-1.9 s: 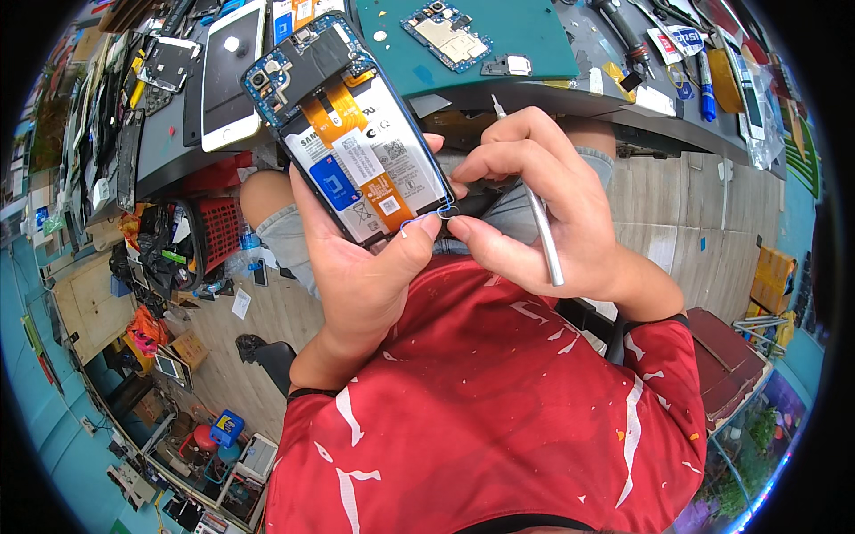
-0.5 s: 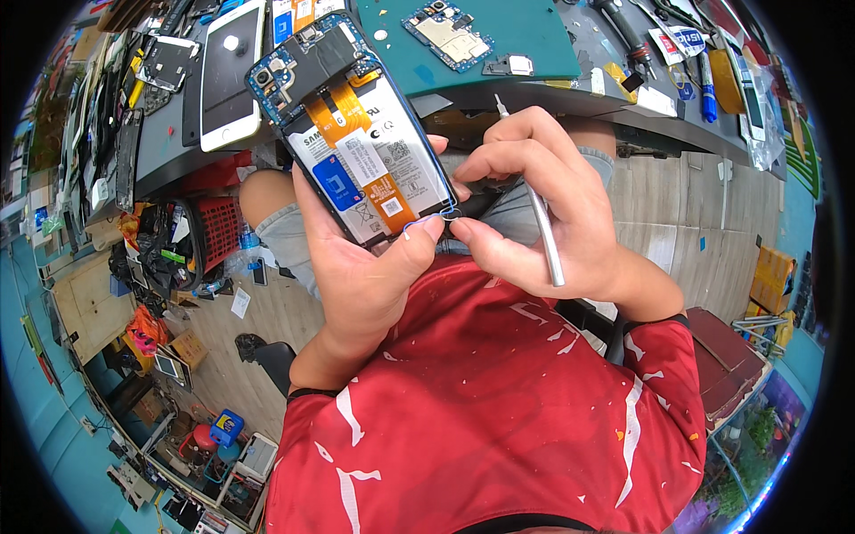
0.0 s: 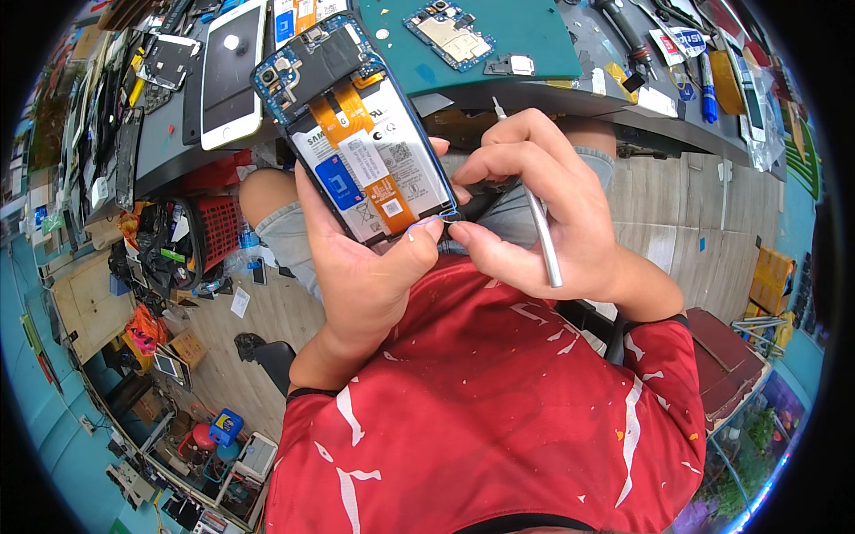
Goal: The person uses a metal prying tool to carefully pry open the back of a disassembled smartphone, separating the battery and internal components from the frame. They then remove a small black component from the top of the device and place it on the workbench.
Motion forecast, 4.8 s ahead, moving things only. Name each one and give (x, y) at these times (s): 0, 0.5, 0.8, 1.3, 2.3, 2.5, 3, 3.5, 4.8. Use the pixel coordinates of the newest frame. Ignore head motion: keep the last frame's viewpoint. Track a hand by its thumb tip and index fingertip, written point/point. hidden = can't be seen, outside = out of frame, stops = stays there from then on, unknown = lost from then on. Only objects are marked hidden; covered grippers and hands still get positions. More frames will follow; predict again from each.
opened Samsung smartphone: (355, 133) (359, 138) (360, 141) (361, 145) (341, 145) (341, 138) (344, 139) (354, 139) (364, 161)
metal prying tool: (533, 199) (518, 180) (514, 179) (510, 180) (519, 181) (518, 174) (522, 178) (528, 180) (577, 200)
left hand: (439, 221)/(357, 122) (442, 224)/(337, 126) (445, 225)/(331, 129) (446, 224)/(336, 132) (422, 219)/(339, 124) (422, 212)/(339, 118) (442, 217)/(341, 121) (405, 213)/(354, 104) (227, 229)/(375, 98)
right hand: (471, 228)/(469, 174) (464, 221)/(459, 178) (460, 215)/(456, 174) (460, 210)/(454, 169) (464, 218)/(442, 172) (461, 211)/(443, 164) (464, 220)/(447, 166) (469, 227)/(457, 165) (487, 238)/(482, 210)

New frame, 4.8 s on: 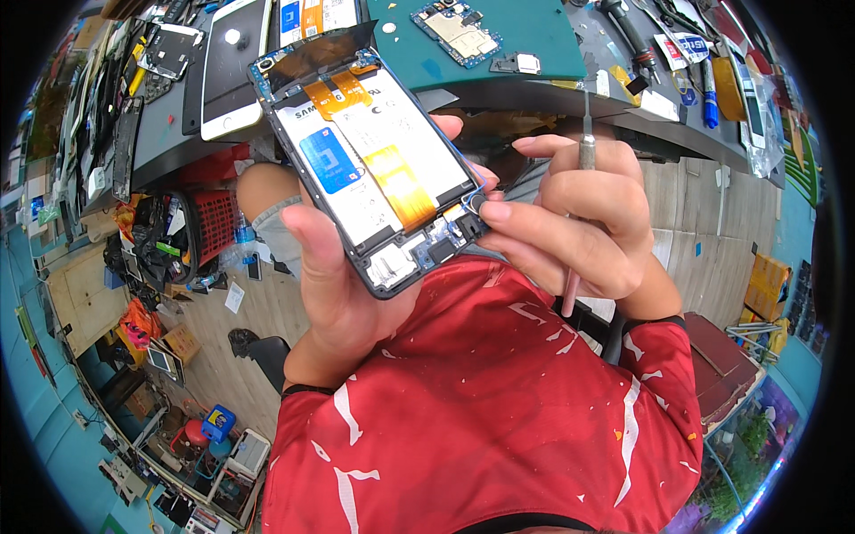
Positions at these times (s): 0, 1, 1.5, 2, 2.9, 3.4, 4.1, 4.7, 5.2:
left hand: (225, 220)/(380, 91) (269, 211)/(372, 86) (280, 193)/(371, 91) (281, 193)/(370, 93) (289, 217)/(358, 88) (289, 220)/(361, 92) (292, 217)/(366, 89) (287, 212)/(374, 89) (287, 212)/(374, 87)
right hand: (488, 236)/(487, 207) (486, 223)/(482, 205) (486, 220)/(481, 205) (484, 219)/(479, 202) (483, 227)/(491, 210) (482, 230)/(490, 211) (488, 241)/(492, 209) stops

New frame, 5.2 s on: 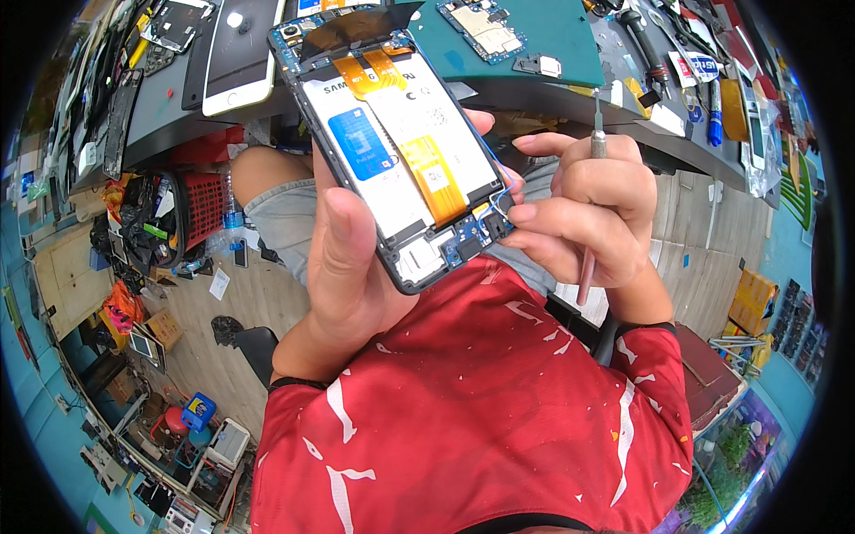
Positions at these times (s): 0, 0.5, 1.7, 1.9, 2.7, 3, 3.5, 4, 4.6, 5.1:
opened Samsung smartphone: (390, 138) (390, 138) (394, 141) (394, 140) (394, 145) (395, 146) (395, 149) (397, 145) (414, 130) (419, 131)
metal prying tool: (594, 195) (600, 200) (601, 219) (597, 219) (601, 236) (606, 237) (592, 232) (592, 237) (602, 181) (584, 183)
left hand: (303, 194)/(395, 73) (303, 195)/(395, 72) (310, 198)/(406, 81) (303, 198)/(408, 82) (302, 234)/(426, 92) (296, 241)/(430, 95) (319, 256)/(432, 97) (324, 257)/(438, 99) (364, 195)/(445, 96) (423, 226)/(439, 97)
right hand: (500, 241)/(505, 208) (497, 230)/(504, 213) (497, 223)/(503, 208) (502, 219)/(501, 209) (505, 238)/(498, 232) (505, 240)/(498, 235) (509, 228)/(492, 236) (501, 248)/(499, 233) (530, 202)/(533, 178) (516, 214)/(521, 192)

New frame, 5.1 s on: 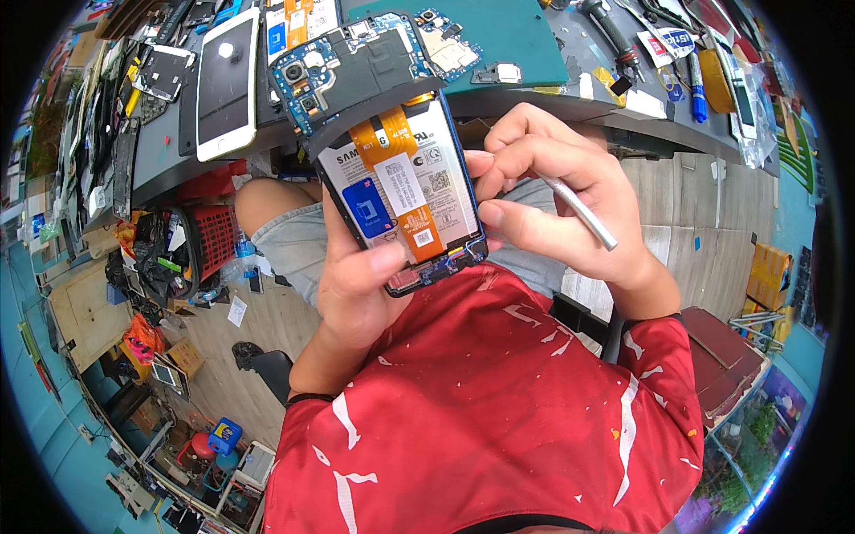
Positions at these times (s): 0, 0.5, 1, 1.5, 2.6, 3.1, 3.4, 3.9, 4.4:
opened Samsung smartphone: (385, 159) (389, 161) (389, 160) (372, 161) (392, 164) (399, 169) (400, 168) (402, 169) (392, 164)
left hand: (394, 247)/(404, 121) (443, 266)/(381, 126) (449, 263)/(380, 131) (451, 275)/(359, 133) (444, 267)/(372, 128) (449, 283)/(381, 135) (452, 277)/(380, 132) (451, 279)/(379, 135) (442, 267)/(371, 130)

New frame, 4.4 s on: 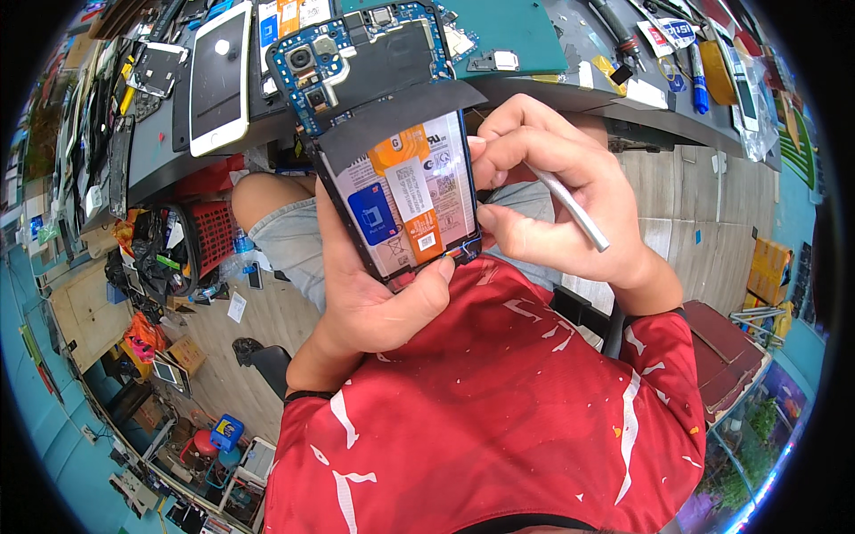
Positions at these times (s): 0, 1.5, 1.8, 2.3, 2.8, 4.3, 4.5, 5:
opened Samsung smartphone: (386, 154) (368, 159) (362, 152) (363, 154) (372, 152) (328, 164) (328, 166) (340, 169)
metal prying tool: (546, 178) (528, 186) (530, 180) (529, 185) (532, 185) (502, 192) stops
left hand: (439, 260)/(364, 119) (450, 252)/(351, 135) (448, 249)/(351, 128) (450, 240)/(347, 127) (449, 238)/(346, 120) (439, 235)/(300, 137) (438, 235)/(303, 135) (437, 231)/(313, 140)
right hand: (493, 220)/(484, 188) (482, 225)/(457, 192) (479, 228)/(465, 189) (486, 224)/(465, 186) (480, 214)/(464, 180) (457, 234)/(428, 180) (456, 233)/(427, 180) (453, 227)/(429, 177)

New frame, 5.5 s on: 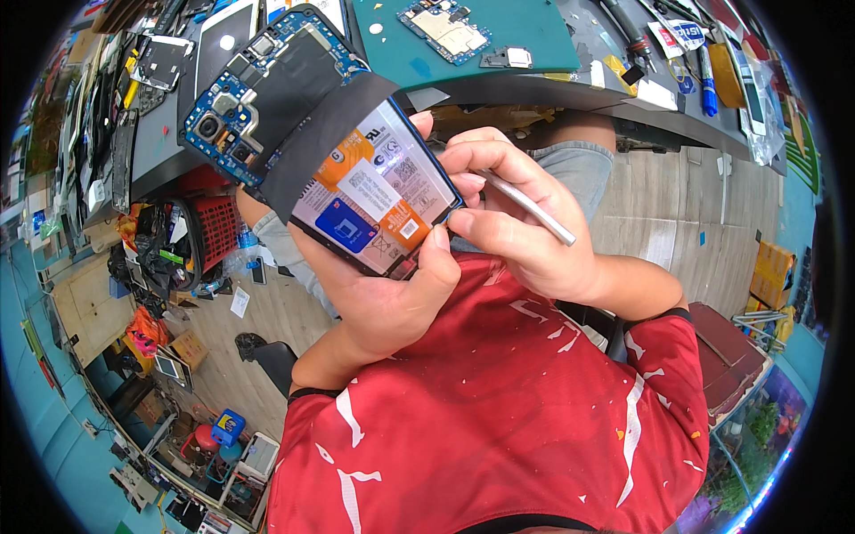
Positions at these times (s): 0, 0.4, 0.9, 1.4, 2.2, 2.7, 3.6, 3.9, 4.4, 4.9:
opened Samsung smartphone: (334, 156) (344, 155) (348, 152) (355, 145) (364, 137) (352, 137) (371, 140) (369, 141) (373, 143) (384, 143)
metal prying tool: (509, 191) (509, 191) (509, 190) (509, 185) (513, 176) (552, 171) (512, 194) (505, 203) (507, 199) (512, 189)
left hand: (443, 229)/(304, 137) (448, 238)/(316, 138) (447, 240)/(317, 136) (446, 236)/(328, 128) (448, 234)/(360, 111) (424, 229)/(336, 106) (421, 229)/(363, 102) (419, 233)/(361, 102) (420, 238)/(367, 101) (428, 236)/(377, 105)
right hand: (461, 219)/(433, 168) (461, 219)/(433, 168) (463, 220)/(437, 164) (462, 220)/(442, 165) (457, 220)/(443, 155) (474, 209)/(473, 139) (492, 236)/(472, 210) (494, 249)/(481, 217) (488, 243)/(478, 216) (507, 248)/(476, 204)

